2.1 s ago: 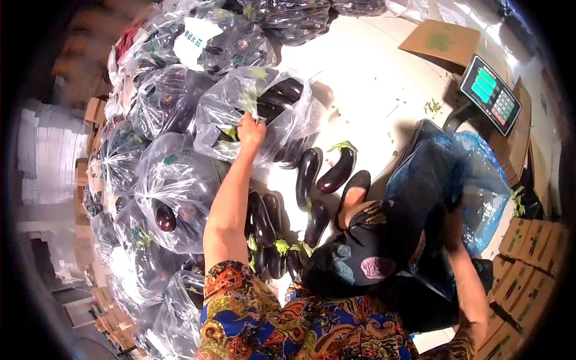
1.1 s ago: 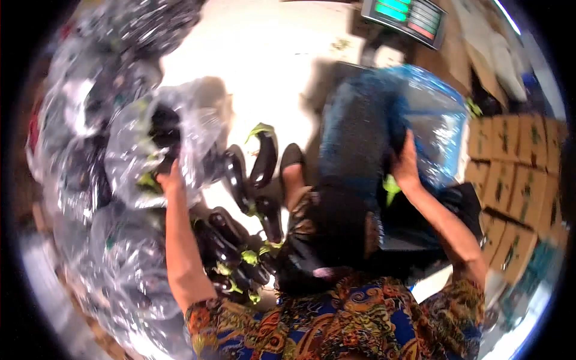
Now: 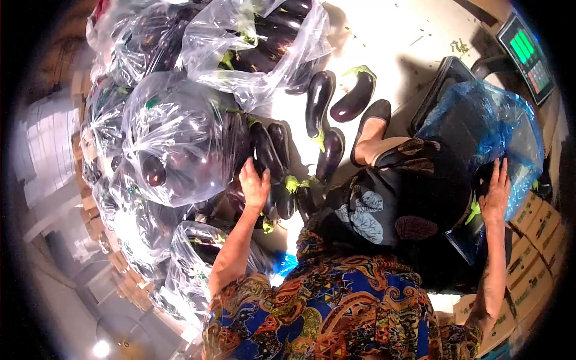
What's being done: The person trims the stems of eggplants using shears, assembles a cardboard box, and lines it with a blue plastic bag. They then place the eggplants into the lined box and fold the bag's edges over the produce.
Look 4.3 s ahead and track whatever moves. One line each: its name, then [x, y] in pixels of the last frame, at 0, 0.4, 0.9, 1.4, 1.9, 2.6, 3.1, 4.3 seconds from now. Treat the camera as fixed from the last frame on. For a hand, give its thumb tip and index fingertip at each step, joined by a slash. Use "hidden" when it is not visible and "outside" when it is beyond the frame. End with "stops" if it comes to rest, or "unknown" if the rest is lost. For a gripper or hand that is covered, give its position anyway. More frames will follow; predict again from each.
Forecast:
long dark purple eggplant: [266, 153] [274, 163] [304, 137] [314, 137] [314, 137] [314, 137] [314, 137] hidden
dark purple eggplant with green stem: hidden hidden hidden [245, 193] [249, 192] [277, 162] [281, 192] [525, 223]
left hand: [269, 169]/[250, 157] [283, 161]/[266, 151] [312, 141]/[294, 125] [237, 199]/[236, 178] [244, 201]/[244, 181] [273, 173]/[272, 168] [258, 182]/[254, 178] [497, 267]/[504, 270]
right hand: [487, 195]/[498, 157] [494, 188]/[500, 161] [492, 188]/[498, 164] [496, 173]/[500, 158] [494, 176]/[498, 160] [488, 185]/[497, 165] [498, 183]/[506, 169] [539, 220]/[536, 193]

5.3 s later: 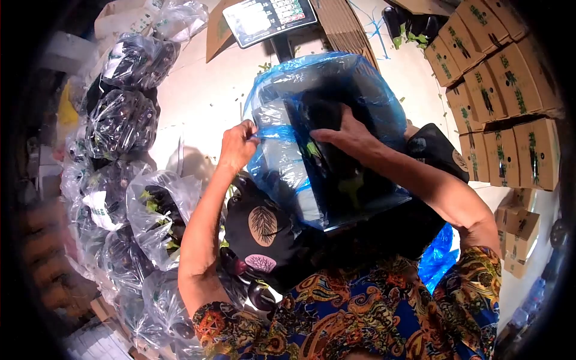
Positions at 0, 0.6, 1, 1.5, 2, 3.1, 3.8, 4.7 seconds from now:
dark purple eggplant with green stem: [326, 128] [318, 137] [320, 138] [320, 138] [320, 138] hidden hidden hidden
blue plastic liner bag: [324, 139] [327, 137] [322, 143] [321, 151] [325, 136] [342, 165] [364, 182] [376, 141]
left hand: [255, 138]/[252, 136] [262, 149]/[261, 149] [232, 158]/[236, 162] [229, 156]/[240, 161] [248, 105]/[249, 95] [283, 209]/[287, 202] [318, 234]/[318, 229] [363, 187]/[361, 144]
right hand: [313, 133]/[338, 103] [323, 152]/[329, 112] [365, 111]/[362, 89] [388, 100]/[385, 79] [362, 73]/[356, 58] [402, 179]/[400, 173] [425, 185]/[413, 186] [374, 131]/[360, 124]

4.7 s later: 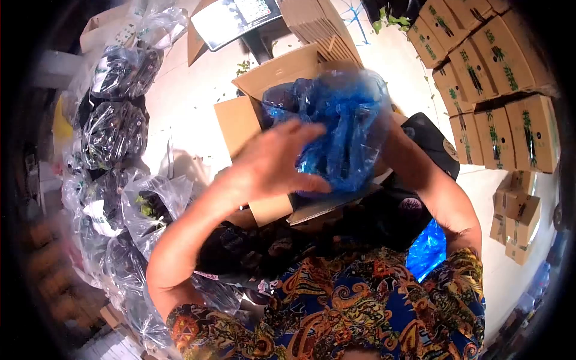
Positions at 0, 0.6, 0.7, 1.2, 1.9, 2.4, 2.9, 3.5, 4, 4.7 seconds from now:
blue plastic liner bag: [337, 130] [331, 140] [328, 133] [312, 121] [317, 127] [301, 138] [295, 140] [297, 131] [300, 132] [300, 136]
open brown cardboard box: [301, 139] [301, 139] [301, 139] [301, 139] [301, 139] [301, 139] [301, 139] [301, 139] [303, 135] [298, 124]
left hand: [324, 180]/[321, 135] [311, 125]/[314, 112] [298, 105]/[303, 99] [310, 118]/[323, 88] [289, 139]/[291, 133] [326, 134]/[329, 118] [308, 107]/[308, 99] [313, 168]/[317, 158] [264, 72]/[265, 62] [301, 106]/[298, 76]
right hand: [331, 120]/[320, 114] [341, 120]/[330, 103] [360, 124]/[357, 96] [302, 121]/[298, 107] [335, 117]/[331, 115] [283, 125]/[274, 123] [312, 139]/[301, 122] [312, 137]/[311, 125] [316, 138]/[309, 123] [316, 157]/[314, 144]

